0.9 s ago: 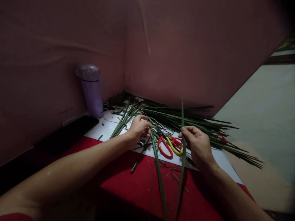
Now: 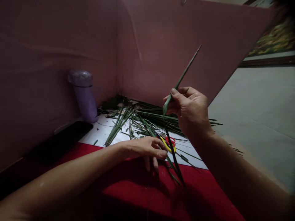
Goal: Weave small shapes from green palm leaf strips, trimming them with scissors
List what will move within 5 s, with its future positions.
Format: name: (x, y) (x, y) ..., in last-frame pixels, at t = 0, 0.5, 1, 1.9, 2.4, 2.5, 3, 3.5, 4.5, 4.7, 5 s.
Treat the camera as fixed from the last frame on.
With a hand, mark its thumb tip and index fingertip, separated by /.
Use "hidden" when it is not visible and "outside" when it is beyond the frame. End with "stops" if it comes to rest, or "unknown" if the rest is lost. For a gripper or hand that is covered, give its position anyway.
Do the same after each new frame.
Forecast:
split green palm leaf: (169, 136) (162, 141) (157, 143) (162, 145) (159, 131) (158, 130) (155, 133) (156, 132) (153, 132) stops
left hand: (168, 156)/(170, 153) (163, 145)/(167, 145) (163, 139)/(165, 136) (157, 112)/(161, 109) (157, 127)/(158, 125) (159, 128)/(157, 131) (156, 127)/(153, 132) (158, 128)/(155, 133) (154, 127)/(153, 131) (154, 129)/(153, 130) (153, 123)/(153, 126)
right hand: (174, 88)/(174, 91) (173, 97)/(174, 101) (172, 134)/(161, 146) (157, 166)/(158, 172) (157, 131)/(156, 136) (156, 130)/(156, 137) (155, 138)/(156, 143) stops

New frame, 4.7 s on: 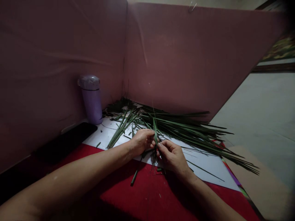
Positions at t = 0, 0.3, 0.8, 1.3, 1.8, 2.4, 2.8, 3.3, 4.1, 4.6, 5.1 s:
left hand: (157, 135)/(156, 136) (156, 128)/(156, 132) (158, 130)/(158, 134) (152, 128)/(153, 130) (152, 127)/(152, 124) (151, 120)/(149, 123) (147, 117)/(147, 117) (150, 127)/(149, 124) (144, 122)/(145, 123) (155, 133)/(153, 133) (158, 131)/(157, 131)

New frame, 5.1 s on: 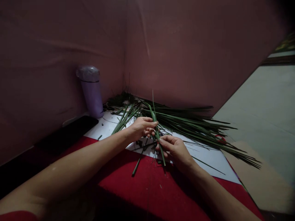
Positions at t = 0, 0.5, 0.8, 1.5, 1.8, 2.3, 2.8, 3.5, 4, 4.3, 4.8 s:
split green palm leaf: (158, 134) (160, 133) (159, 133) (158, 133) (160, 134) (165, 134) (168, 137) (169, 138) (167, 138) (168, 136) (170, 136)
left hand: (159, 124)/(158, 125) (160, 130)/(164, 127) (161, 129)/(162, 128) (162, 130)/(161, 131) (162, 131)/(162, 132) (167, 134)/(167, 134) (169, 141)/(167, 146) (165, 147)/(165, 149) (166, 147)/(165, 149) (168, 144)/(164, 145) (169, 144)/(166, 148)
right hand: (159, 139)/(159, 143) (161, 137)/(156, 140) (161, 135)/(158, 140) (160, 137)/(158, 141) (160, 138)/(159, 142) (164, 137)/(164, 137) (169, 132)/(172, 135) (177, 128)/(178, 132) unknown

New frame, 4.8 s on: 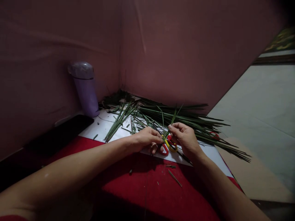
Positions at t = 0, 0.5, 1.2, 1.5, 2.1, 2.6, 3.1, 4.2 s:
split green palm leaf: (166, 134) (167, 137) (167, 136) (167, 136) (160, 127) stops
left hand: (165, 142)/(163, 146) (167, 150)/(166, 150) (166, 141)/(163, 146) (164, 144)/(161, 147) (159, 136)/(158, 138) (162, 135)/(161, 133) (160, 136)/(162, 132) (162, 138)/(162, 132)
right hand: (168, 126)/(171, 129) (173, 125)/(174, 128) (172, 125)/(173, 128) (178, 121)/(180, 123) (173, 134)/(169, 129) (165, 142)/(157, 135) (165, 139)/(159, 130) (168, 137)/(163, 128)

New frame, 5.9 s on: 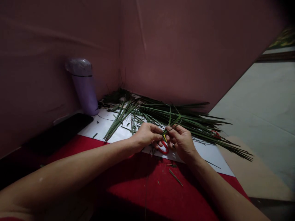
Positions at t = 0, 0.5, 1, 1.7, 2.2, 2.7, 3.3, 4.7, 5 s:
left hand: (166, 138)/(167, 138) (164, 139)/(166, 139) (164, 139)/(164, 138) (163, 141)/(164, 142) stops
right hand: (168, 126)/(170, 131) (166, 127)/(170, 134) (167, 127)/(170, 134) (167, 128)/(170, 134) (167, 128)/(168, 131) (164, 131)/(168, 136) (165, 132)/(166, 134) (176, 124)/(174, 123) (177, 123)/(174, 124)

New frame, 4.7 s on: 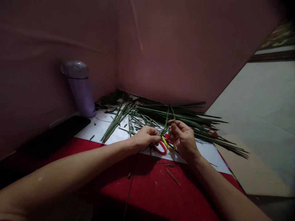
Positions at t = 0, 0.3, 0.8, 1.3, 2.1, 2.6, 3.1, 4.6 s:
left hand: (162, 139)/(160, 141) (162, 139)/(160, 141) (163, 139)/(160, 141) (163, 137)/(159, 139) (166, 139)/(160, 142) (162, 132)/(158, 135) (164, 135)/(160, 139) (161, 138)/(159, 139)
right hand: (172, 124)/(171, 123) (173, 123)/(171, 124) (172, 124)/(170, 124) (170, 126)/(168, 123) (169, 124)/(169, 128) (168, 125)/(167, 128) (164, 128)/(167, 135) (162, 129)/(164, 134)

